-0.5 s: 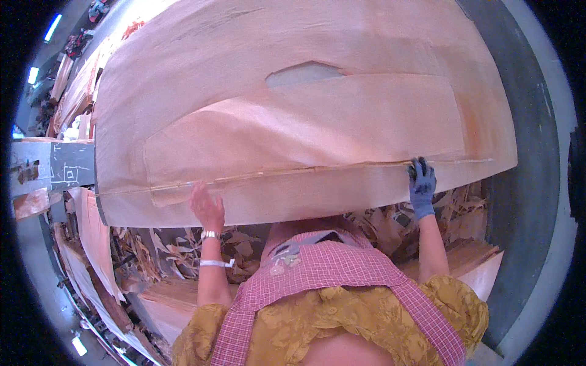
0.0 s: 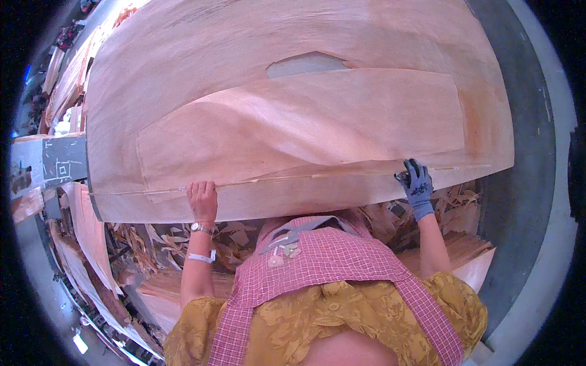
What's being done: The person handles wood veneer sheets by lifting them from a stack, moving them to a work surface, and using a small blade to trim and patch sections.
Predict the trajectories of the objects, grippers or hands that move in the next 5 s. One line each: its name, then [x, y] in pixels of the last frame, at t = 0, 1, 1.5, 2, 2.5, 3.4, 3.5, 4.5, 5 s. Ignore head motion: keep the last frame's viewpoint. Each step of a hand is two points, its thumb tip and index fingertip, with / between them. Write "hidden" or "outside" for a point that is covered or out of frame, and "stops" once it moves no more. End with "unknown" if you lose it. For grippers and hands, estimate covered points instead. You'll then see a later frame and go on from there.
long thin wood veneer sheet: [307, 119] [289, 102] [276, 101] [281, 102] [289, 37] [277, 110] [277, 110] [272, 117] [274, 111]
small utility knife: [402, 177] [320, 139] [338, 120] [394, 138] [440, 22] [368, 125] [368, 125] [351, 106] [250, 112]
left hand: [212, 190]/[213, 183] [159, 87]/[156, 82] [234, 111]/[262, 132] [203, 106]/[211, 105] [145, 65]/[155, 65] [166, 157]/[171, 155] [166, 157]/[171, 155] [252, 119]/[226, 107] [232, 121]/[216, 108]
right hand: [400, 176]/[407, 160] [326, 135]/[321, 125] [342, 122]/[335, 107] [393, 137]/[397, 123] [438, 25]/[438, 13] [368, 125]/[363, 114] [367, 126]/[362, 114] [343, 107]/[347, 84] [252, 118]/[258, 113]

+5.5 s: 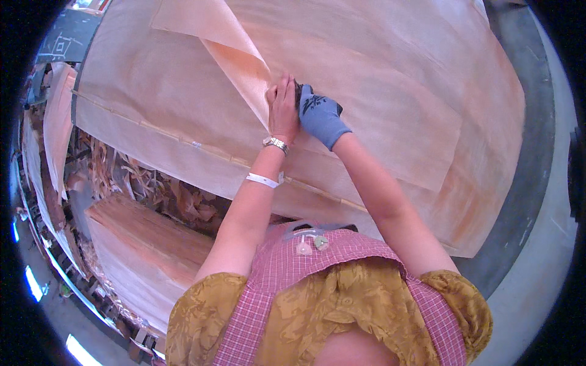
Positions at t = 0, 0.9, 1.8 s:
small utility knife: [299, 93] [361, 163] [449, 150]
left hand: [295, 99]/[292, 77] [316, 104]/[310, 82] [350, 120]/[345, 100]
right hand: [305, 107]/[309, 98] [364, 171]/[361, 163] [447, 155]/[446, 150]

